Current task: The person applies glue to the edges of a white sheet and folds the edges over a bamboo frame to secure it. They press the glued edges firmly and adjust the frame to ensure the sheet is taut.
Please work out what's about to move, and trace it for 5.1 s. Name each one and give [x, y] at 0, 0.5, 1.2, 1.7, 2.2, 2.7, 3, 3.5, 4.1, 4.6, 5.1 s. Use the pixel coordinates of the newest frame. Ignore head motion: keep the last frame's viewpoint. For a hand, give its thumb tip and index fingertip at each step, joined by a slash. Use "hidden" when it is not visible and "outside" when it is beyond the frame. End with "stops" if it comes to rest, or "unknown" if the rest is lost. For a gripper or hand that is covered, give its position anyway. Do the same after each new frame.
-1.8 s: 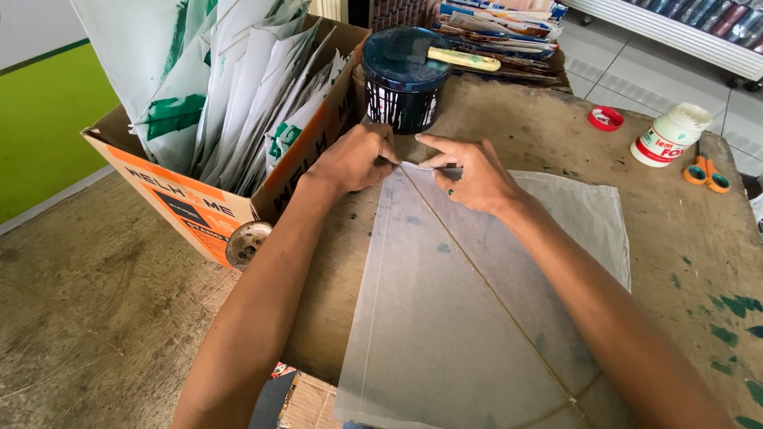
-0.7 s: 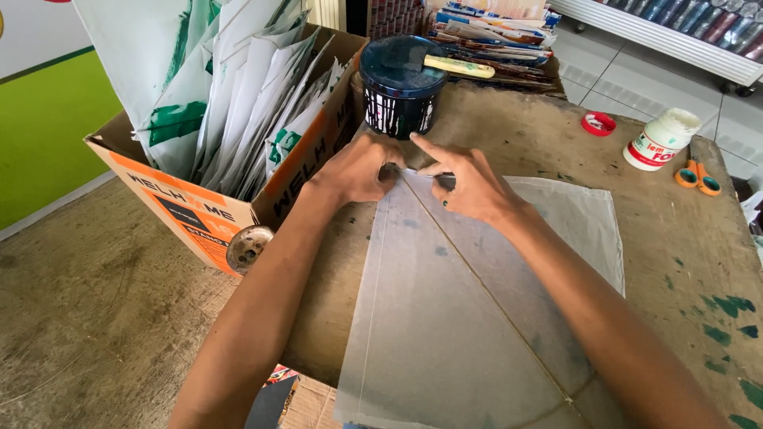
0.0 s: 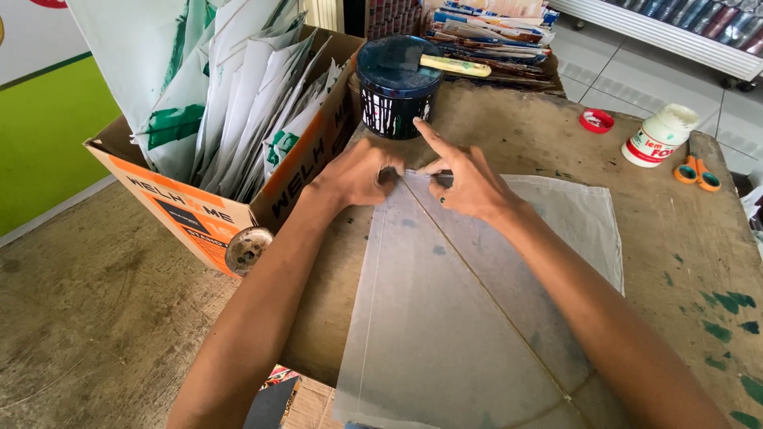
left hand: [394, 181]/[400, 181] [388, 176]/[393, 175] [391, 182]/[389, 186] [382, 179]/[371, 182] [421, 194]/[428, 170] [473, 198]/[478, 179] [478, 201]/[489, 181] [529, 193]/[525, 179] [534, 201]/[534, 186] [560, 207]/[560, 195] [587, 209]/[583, 197]
right hand: [435, 188]/[413, 122] [433, 187]/[412, 120] [433, 189]/[411, 120] [432, 188]/[412, 119] [459, 195]/[442, 133] [511, 197]/[491, 141] [537, 196]/[517, 150] [560, 189]/[543, 149] [583, 207]/[569, 158] [607, 204]/[588, 158] [625, 199]/[609, 155]

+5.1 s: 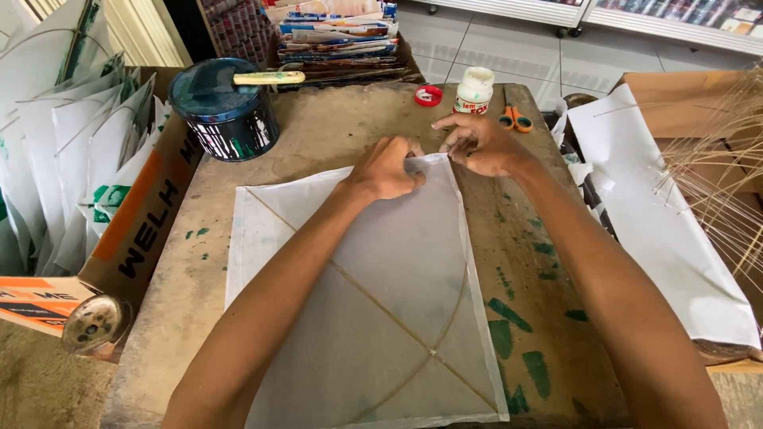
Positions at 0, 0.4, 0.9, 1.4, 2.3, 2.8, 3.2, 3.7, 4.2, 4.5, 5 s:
left hand: [423, 175]/[421, 165] [426, 174]/[422, 163] [410, 172]/[415, 156] [393, 180]/[399, 165] [382, 172]/[385, 159] [382, 172]/[387, 161] [349, 193]/[358, 173] [308, 202]/[321, 177] [291, 206]/[303, 178] [283, 205]/[293, 177] [324, 204]/[335, 175]
right hand: [457, 158]/[433, 123] [445, 163]/[428, 128] [444, 166]/[424, 131] [424, 172]/[407, 134] [406, 172]/[388, 135] [405, 176]/[385, 139] [391, 183]/[365, 132] [364, 194]/[330, 143] [340, 200]/[305, 152] [361, 195]/[331, 144] [421, 169]/[410, 117]

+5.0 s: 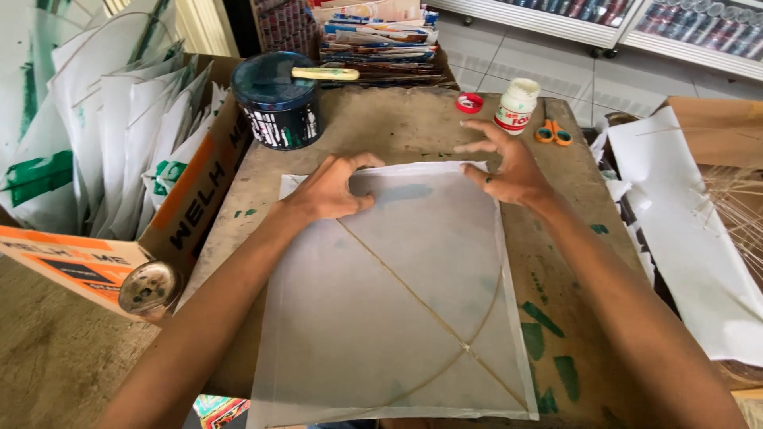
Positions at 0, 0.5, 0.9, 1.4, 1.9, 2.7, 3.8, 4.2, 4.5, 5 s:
white paper kite with bamboo frame: [392, 280] [392, 279] [389, 278] [386, 279] [384, 280] [385, 288] [393, 282] [377, 243] [398, 185] [394, 151]
left hand: [367, 198]/[380, 171] [452, 208]/[459, 206] [477, 166]/[484, 148] [485, 162]/[481, 150] [486, 162]/[487, 148] [487, 153]/[497, 137] [550, 235]/[521, 233] [536, 259]/[533, 245] [519, 209]/[531, 220] unknown
right hand: [463, 173]/[458, 122] [502, 175]/[501, 137] [498, 189]/[501, 152] [507, 172]/[514, 148] [511, 169]/[518, 147] [526, 184]/[523, 136] [506, 191]/[534, 120] [500, 187]/[524, 125] [501, 189]/[520, 142] [507, 207]/[513, 161]

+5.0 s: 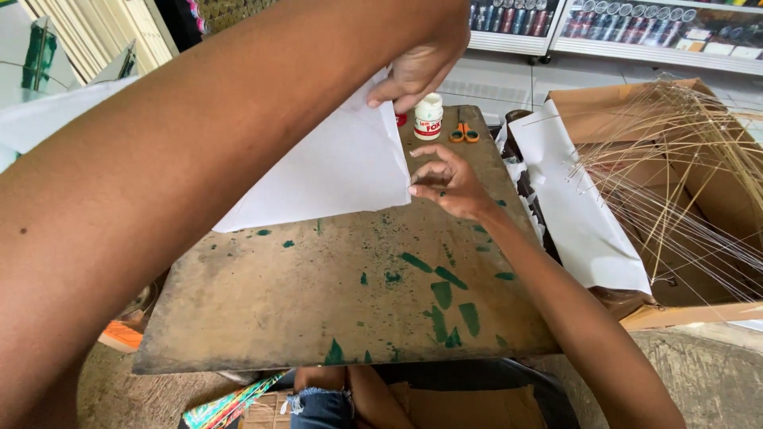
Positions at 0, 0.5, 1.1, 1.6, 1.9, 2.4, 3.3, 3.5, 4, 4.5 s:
white paper kite with bamboo frame: [310, 161] [274, 104] [291, 124] [314, 136] [315, 136] [318, 139] [331, 161] [334, 165] [337, 171] [336, 173]
right hand: [410, 193]/[410, 157] [413, 197]/[413, 164] [427, 203]/[426, 167] [440, 209]/[439, 167] [439, 206]/[438, 168] [441, 208]/[444, 165] [448, 223]/[448, 175] [449, 225]/[448, 177] stops

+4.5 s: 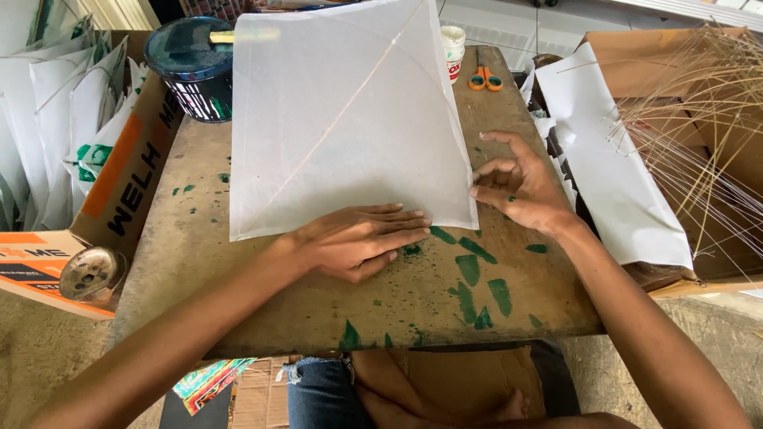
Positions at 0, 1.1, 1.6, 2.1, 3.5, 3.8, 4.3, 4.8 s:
white paper kite with bamboo frame: [348, 123] [360, 114] [372, 136] [375, 151] [369, 179] stops
left hand: [391, 253]/[430, 236] [406, 273]/[448, 253] [413, 285]/[455, 264] [416, 293]/[458, 271] [414, 301]/[450, 274] [417, 281]/[455, 260] [405, 261]/[429, 261] [404, 264]/[427, 267]
right hand: [479, 197]/[483, 138] [492, 205]/[499, 149] [506, 221]/[510, 162] [506, 228]/[507, 170] [502, 232]/[503, 175] [490, 267]/[476, 218] [477, 273]/[472, 227] [479, 272]/[471, 236]

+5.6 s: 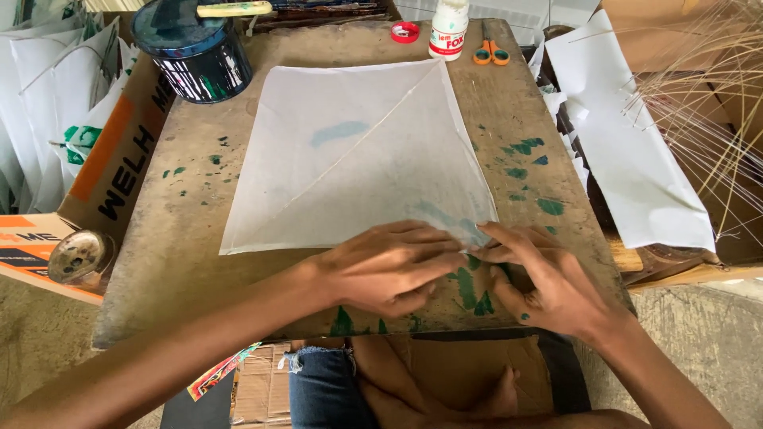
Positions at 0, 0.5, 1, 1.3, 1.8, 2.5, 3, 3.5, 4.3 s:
white paper kite with bamboo frame: [359, 156] [356, 157] [354, 157] [355, 159] [353, 157] [339, 161] [330, 163] [320, 164] [327, 159]
left hand: [434, 281]/[464, 266] [392, 277]/[451, 253] [359, 281]/[412, 258] [320, 276]/[378, 248] [245, 282]/[305, 245] [234, 279]/[285, 240] [204, 283]/[249, 235] [184, 282]/[218, 229] [188, 285]/[220, 244]
right hand: [498, 272]/[481, 228] [503, 270]/[479, 224] [477, 269]/[455, 217] [478, 268]/[453, 212] [471, 266]/[444, 207] [355, 267]/[305, 239] [305, 275]/[252, 248] [257, 291]/[191, 251] [252, 306]/[184, 260]

